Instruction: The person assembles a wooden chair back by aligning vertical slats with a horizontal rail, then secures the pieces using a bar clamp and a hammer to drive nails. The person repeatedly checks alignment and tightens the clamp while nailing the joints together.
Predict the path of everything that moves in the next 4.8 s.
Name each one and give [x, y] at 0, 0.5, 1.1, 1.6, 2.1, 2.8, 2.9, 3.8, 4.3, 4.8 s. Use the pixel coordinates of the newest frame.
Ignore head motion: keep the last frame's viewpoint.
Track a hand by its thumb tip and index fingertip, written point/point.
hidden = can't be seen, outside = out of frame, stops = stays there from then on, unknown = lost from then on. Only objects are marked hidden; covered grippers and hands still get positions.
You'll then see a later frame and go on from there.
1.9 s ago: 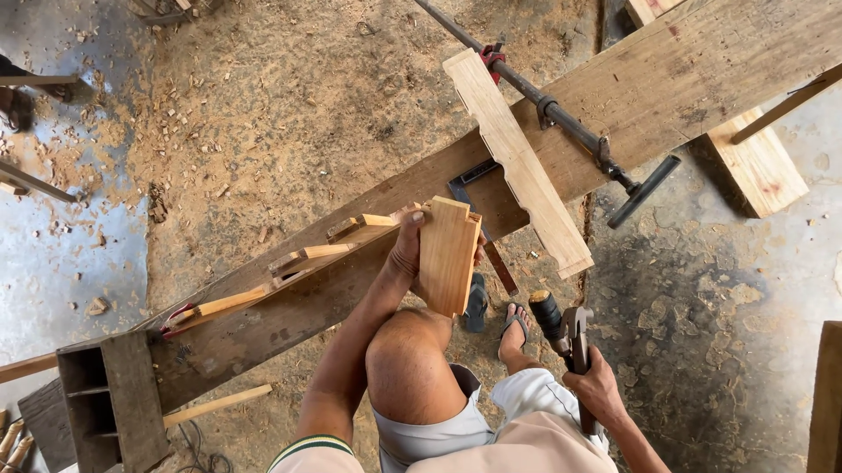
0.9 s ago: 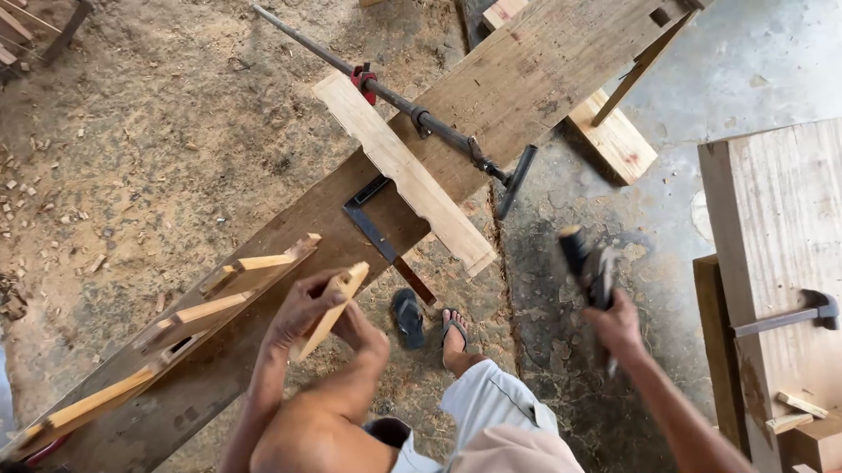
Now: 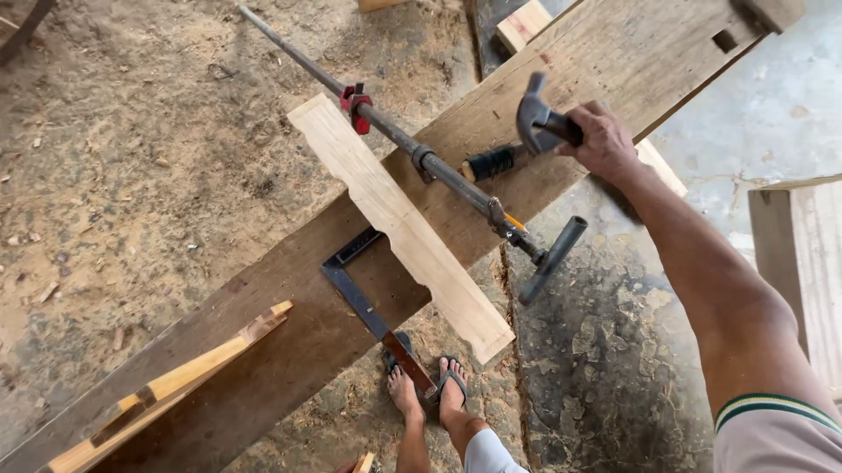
short wooden slat with tenons: [347, 471] outside outside outside [37, 465] outside outside outside outside [95, 472]
claw hammer: [559, 126] [633, 88] hidden hidden hidden hidden hidden hidden hidden hidden
wide chisel with black handle: [503, 159] [450, 168] stops
right hand: [553, 153]/[557, 119] [595, 151]/[609, 112] [509, 453]/[498, 431] [470, 449]/[472, 426] outside outside outside outside outside outside/[286, 459]

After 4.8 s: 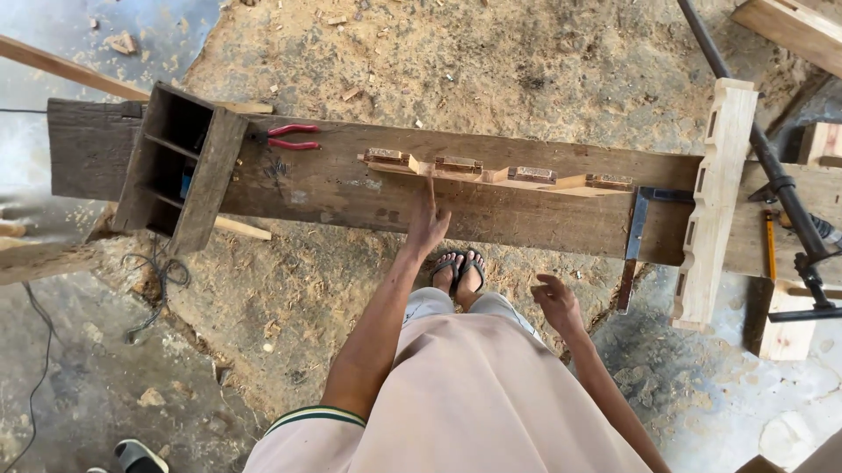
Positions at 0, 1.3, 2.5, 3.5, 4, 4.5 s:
short wooden slat with tenons: [458, 168] [452, 148] [461, 138] stops
pale wooden rail with mortises: [714, 204] [714, 204] [714, 204] [717, 209] [828, 148] [769, 50]
left hand: [445, 209]/[433, 175] [434, 147]/[438, 123] [418, 225]/[426, 209] [449, 297]/[450, 282] [550, 209]/[553, 182] [576, 154]/[570, 130]
right hand: [536, 289]/[540, 278] [452, 145]/[456, 144] [608, 281]/[619, 278] [713, 285]/[706, 299] [752, 199]/[758, 191] [779, 96]/[796, 66]

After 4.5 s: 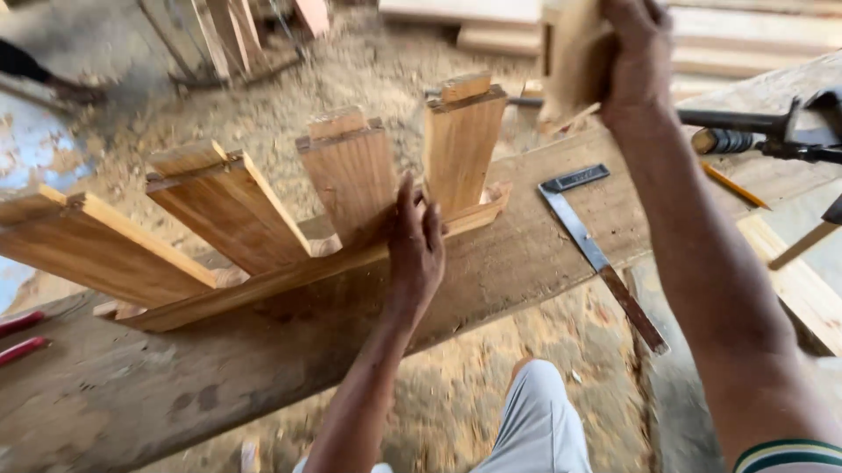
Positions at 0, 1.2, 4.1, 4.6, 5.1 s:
pale wooden rail with mortises: [575, 59] outside hidden [337, 52] [321, 87]
left hand: [436, 211]/[411, 179] [446, 193]/[430, 162] outside [159, 47]/[151, 55] [163, 74]/[154, 133]

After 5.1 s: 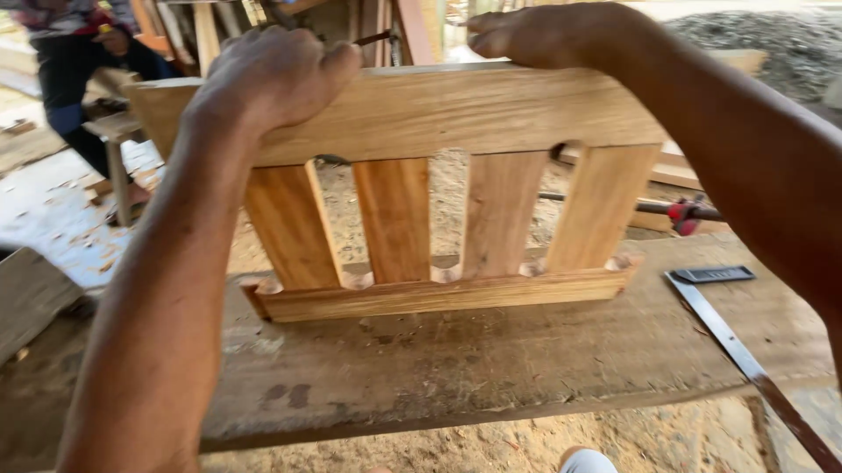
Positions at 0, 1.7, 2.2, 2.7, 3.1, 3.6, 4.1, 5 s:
short wooden slat with tenons: [393, 219] [393, 219] [393, 219] [393, 219] [370, 352] [356, 350] [340, 355] [317, 450]
pale wooden rail with mortises: [441, 112] [448, 116] [422, 150] [367, 278] [375, 283] [368, 279] [354, 291] [302, 402]
slatted wooden chair back frame: [445, 223] [445, 223] [430, 257] [432, 353] [395, 350] [377, 363] [364, 366] [347, 442]
left hand: [353, 49]/[313, 104] [438, 88]/[376, 113] [406, 149]/[387, 133] [386, 310]/[326, 265] [365, 317]/[321, 264] [391, 280]/[352, 248] [380, 277]/[343, 261] [294, 360]/[254, 358]
right hand: [472, 44]/[469, 18] [504, 88]/[477, 68] unknown

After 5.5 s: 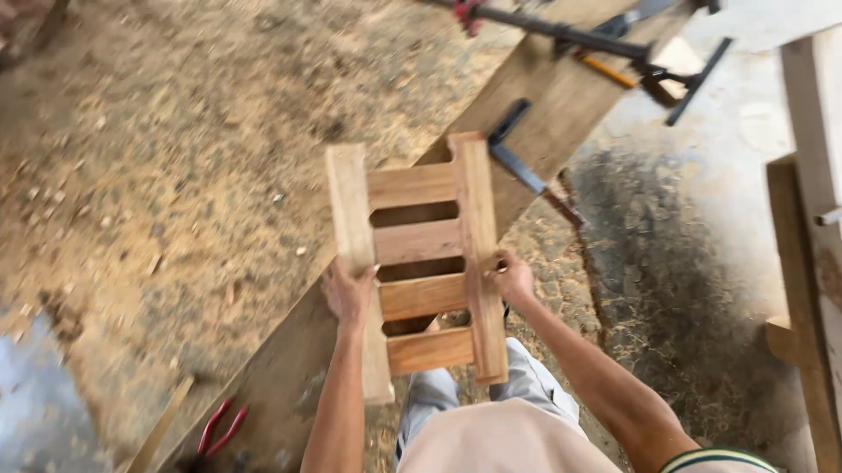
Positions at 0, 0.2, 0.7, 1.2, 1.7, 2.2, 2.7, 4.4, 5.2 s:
short wooden slat with tenons: [422, 296] [425, 292] [444, 264] [453, 258] [453, 258] [465, 261] [432, 247] stops
pale wooden rail with mortises: [358, 272] [355, 274] [350, 242] [354, 247] [354, 247] [388, 248] [394, 239] stops
slatted wooden chair back frame: [418, 268] [419, 266] [427, 237] [430, 238] [430, 238] [450, 244] [433, 224] stops
metal try square: [524, 171] [524, 171] [524, 171] [524, 150] outside outside outside stops
long pipe clamp with red jaw: [546, 29] [546, 29] [546, 29] [546, 29] [546, 29] [546, 29] [546, 29] [523, 5] [506, 23]
left hand: [378, 268]/[340, 252] [381, 263]/[340, 255] [421, 235]/[367, 229] [531, 291]/[486, 289] [527, 175]/[487, 169] [588, 163]/[549, 159] [592, 159]/[553, 161] [650, 94]/[657, 101] [661, 39]/[626, 75]
right hand: [487, 273]/[496, 255] [489, 269]/[498, 251] [556, 216]/[565, 197] [639, 170]/[639, 168] [794, 4]/outside outside outside [597, 47]/[592, 65] [570, 40]/[579, 46]

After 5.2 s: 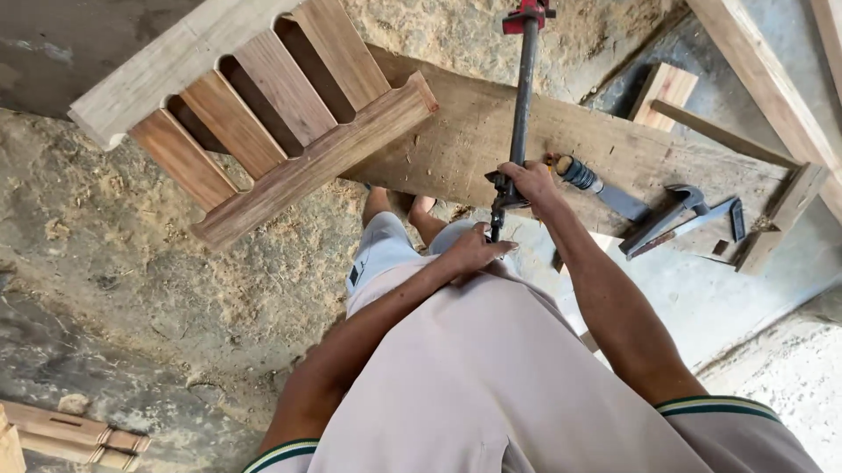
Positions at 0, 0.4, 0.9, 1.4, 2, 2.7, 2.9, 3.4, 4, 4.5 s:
long pipe clamp with red jaw: [522, 99] [534, 89] [544, 89] [558, 85] [579, 127] [543, 99] [473, 80] [264, 51] outside outside
left hand: [513, 243]/[487, 230] [515, 209]/[519, 218] [525, 211]/[523, 223] [540, 226]/[526, 235] [591, 46]/[578, 57] outside outside outside outside outside
right hand: [502, 165]/[502, 177] [514, 164]/[514, 172] [527, 163]/[522, 175] [550, 169]/[544, 180] [581, 258]/[572, 267] [543, 274]/[552, 262] [511, 263]/[519, 241] [409, 230]/[419, 207] [278, 167]/[302, 146] [261, 160]/[286, 143]

